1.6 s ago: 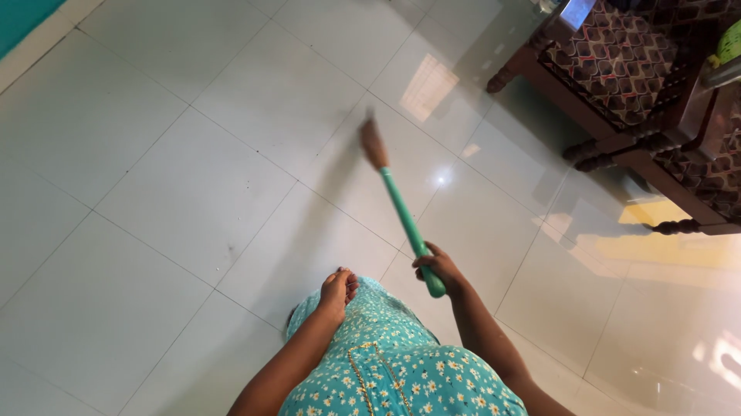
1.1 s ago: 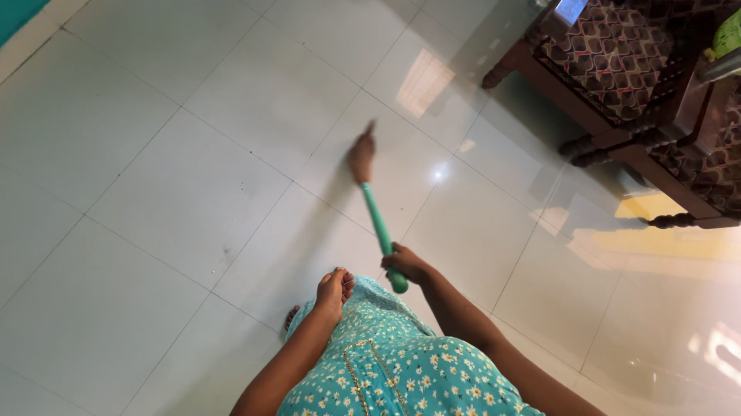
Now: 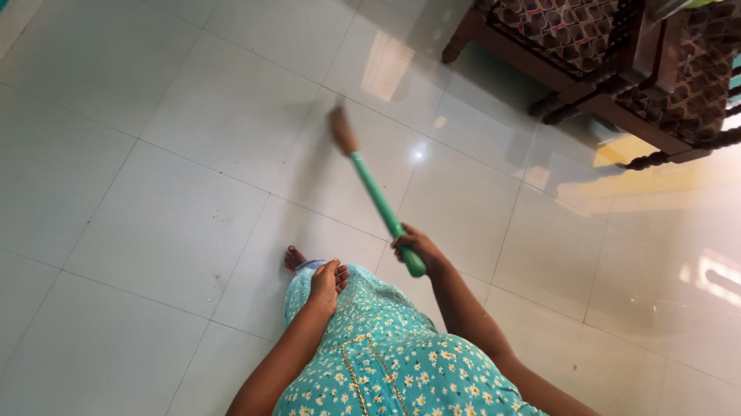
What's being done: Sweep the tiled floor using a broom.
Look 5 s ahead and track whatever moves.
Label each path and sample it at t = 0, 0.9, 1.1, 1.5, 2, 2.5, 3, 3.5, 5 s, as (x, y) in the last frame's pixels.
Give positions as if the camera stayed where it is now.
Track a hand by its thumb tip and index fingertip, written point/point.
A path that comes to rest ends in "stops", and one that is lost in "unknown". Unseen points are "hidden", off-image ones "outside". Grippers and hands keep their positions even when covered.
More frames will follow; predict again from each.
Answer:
grass broom with green handle: (366, 179) (266, 207) (249, 217) (273, 166) (334, 152) (268, 156) (267, 145) (333, 88) (311, 43)
left hand: (335, 260)/(340, 262) (299, 240)/(303, 241) (292, 229)/(297, 233) (292, 225)/(297, 228) (282, 223)/(286, 225) (288, 193)/(294, 195) (302, 181)/(309, 184) (302, 186)/(308, 189) (281, 152)/(285, 156)
right hand: (395, 244)/(392, 226) (320, 255)/(315, 235) (320, 252)/(312, 230) (338, 227)/(333, 207) (340, 193)/(344, 189) (323, 193)/(317, 179) (354, 171)/(341, 155) (348, 124)/(350, 125) (331, 83)/(335, 81)

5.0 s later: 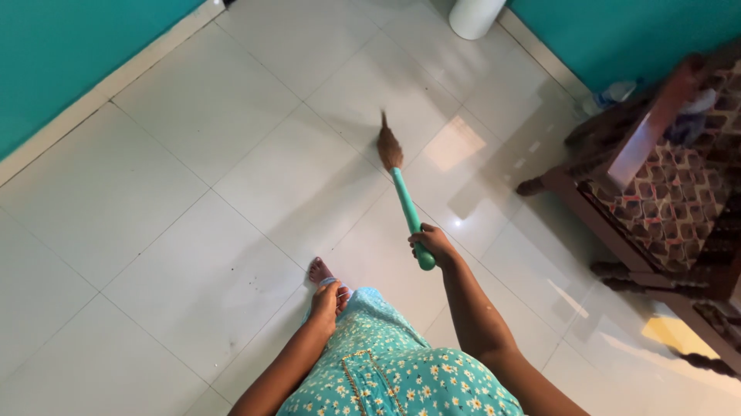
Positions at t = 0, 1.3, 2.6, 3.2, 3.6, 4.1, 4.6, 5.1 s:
grass broom with green handle: (403, 192) (342, 159) (319, 172) (413, 109) (359, 138) (309, 175) (368, 73) (334, 102)
left hand: (338, 282)/(340, 284) (323, 236)/(324, 240) (347, 202)/(353, 207) (345, 208)/(349, 211) (341, 203)/(346, 204) (337, 196)/(340, 199) (323, 177)/(326, 182) (295, 157)/(295, 157)
right hand: (410, 239)/(413, 230) (385, 225)/(386, 202) (395, 208)/(383, 192) (423, 150)/(422, 150) (389, 188)/(387, 176) (390, 194)/(373, 182) (396, 126)/(396, 118) (361, 147)/(362, 137)

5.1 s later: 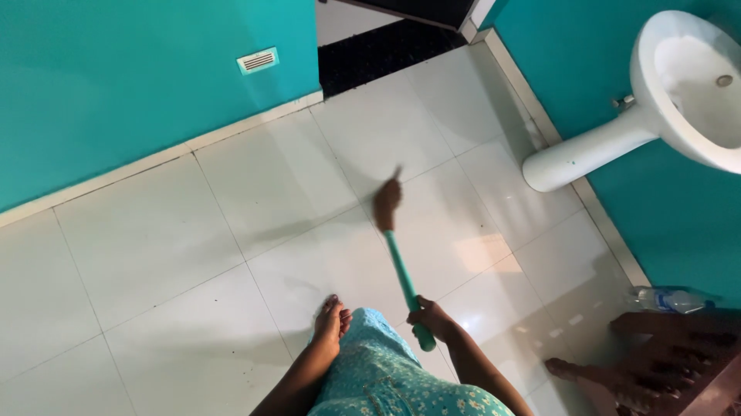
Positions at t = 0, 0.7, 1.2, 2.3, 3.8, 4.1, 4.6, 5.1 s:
grass broom with green handle: (396, 257) (319, 265) (437, 197) (338, 206) (326, 196) (326, 191) (350, 148) (244, 196)
left hand: (340, 301)/(340, 298) (335, 290)/(338, 292) (334, 278)/(340, 281) (347, 254)/(352, 256) (340, 247)/(343, 248) (333, 255)/(338, 256) (302, 245)/(308, 246) (278, 240)/(283, 241)
right hand: (409, 317)/(411, 299) (393, 321)/(383, 294) (442, 240)/(443, 239) (405, 250)/(392, 231) (379, 225)/(369, 209) (391, 229)/(381, 211) (364, 186)/(374, 175) (299, 223)/(293, 204)

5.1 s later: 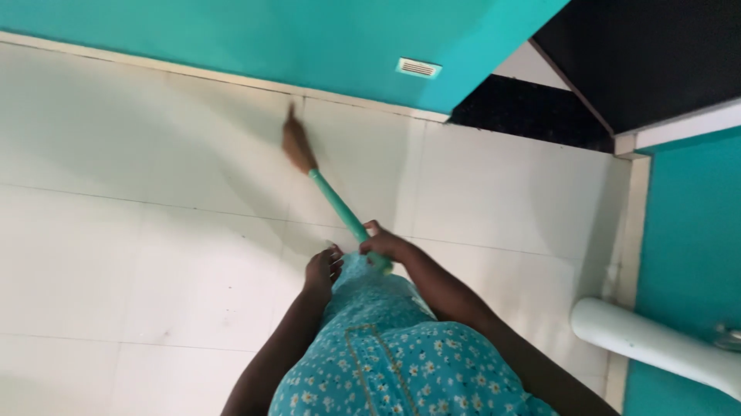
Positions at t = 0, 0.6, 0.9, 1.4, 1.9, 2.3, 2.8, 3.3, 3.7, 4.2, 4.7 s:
grass broom with green handle: (329, 193) (345, 159) (312, 151) (326, 122) (318, 125) (296, 169) (248, 114) (229, 142) (201, 119) (220, 130) (181, 122)
left hand: (330, 250)/(334, 251) (323, 236)/(328, 238) (334, 209)/(339, 210) (348, 211)/(353, 210) (353, 200)/(357, 201) (336, 198)/(340, 198) (304, 193)/(312, 194) (293, 183)/(300, 183) (272, 185)/(280, 184) (286, 178)/(290, 174) (267, 201)/(271, 195)
right hand: (359, 251)/(363, 226) (369, 206)/(367, 186) (368, 181)/(361, 164) (376, 154)/(368, 138) (385, 152)/(374, 142) (357, 191)/(350, 177) (337, 141)/(323, 125) (299, 156)/(290, 138) (292, 131)/(280, 120) (298, 137)/(276, 119) (271, 128)/(257, 118)

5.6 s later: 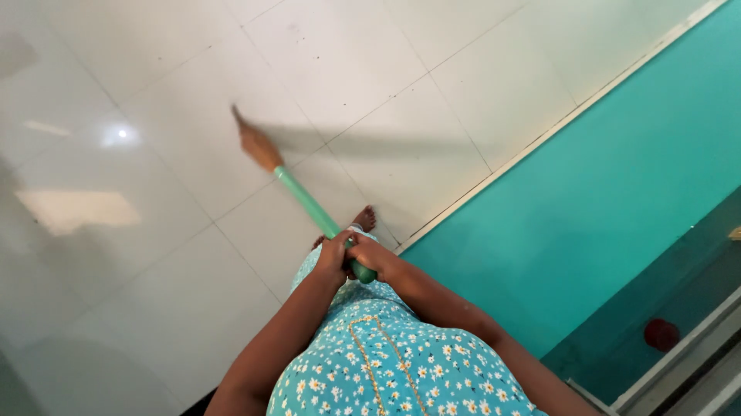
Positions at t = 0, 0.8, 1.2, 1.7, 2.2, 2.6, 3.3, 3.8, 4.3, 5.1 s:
grass broom with green handle: (298, 192) (320, 182) (280, 217) (303, 188) (241, 223) (274, 205) (263, 193) (324, 249) (339, 169) (308, 194)
left hand: (349, 230)/(351, 232) (350, 231)/(352, 232) (343, 249)/(345, 254) (326, 241)/(325, 238) (300, 256)/(294, 256) (318, 250)/(312, 243) (322, 224)/(310, 223) (369, 224)/(364, 230) (378, 185)/(369, 187) (336, 234)/(337, 232)
right hand: (340, 255)/(335, 240) (338, 250)/(348, 232) (327, 276)/(331, 255) (313, 263)/(327, 243) (294, 271)/(294, 253) (301, 264)/(307, 254) (328, 234)/(322, 220) (381, 233)/(371, 234) (384, 197)/(379, 190) (368, 221)/(370, 218)

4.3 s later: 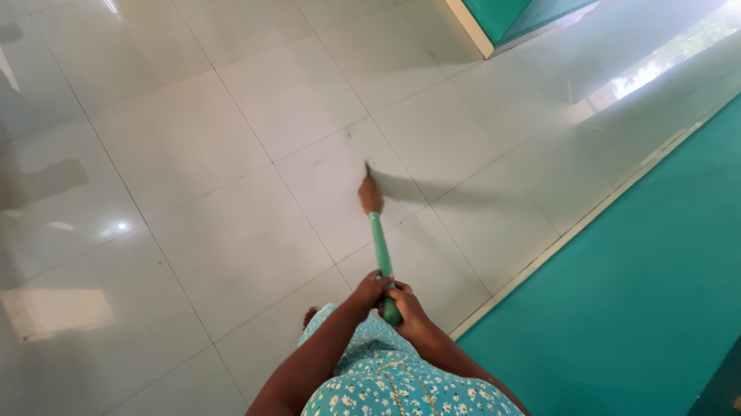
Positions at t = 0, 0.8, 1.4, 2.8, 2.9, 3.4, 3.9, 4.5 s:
grass broom with green handle: (379, 236) (340, 228) (321, 252) (281, 246) (290, 235) (367, 205) (303, 179) (322, 178)
left hand: (391, 276)/(385, 272) (327, 276)/(330, 275) (322, 285)/(326, 284) (285, 293)/(289, 293) (284, 294)/(289, 295) (298, 289)/(303, 289) (304, 248)/(306, 248) (310, 229)/(312, 231)
right hand: (386, 288)/(389, 281) (355, 291)/(360, 291) (352, 292)/(352, 299) (321, 271)/(321, 276) (331, 261)/(329, 268) (369, 232)/(368, 238) (323, 226)/(330, 219) (351, 201)/(348, 209)

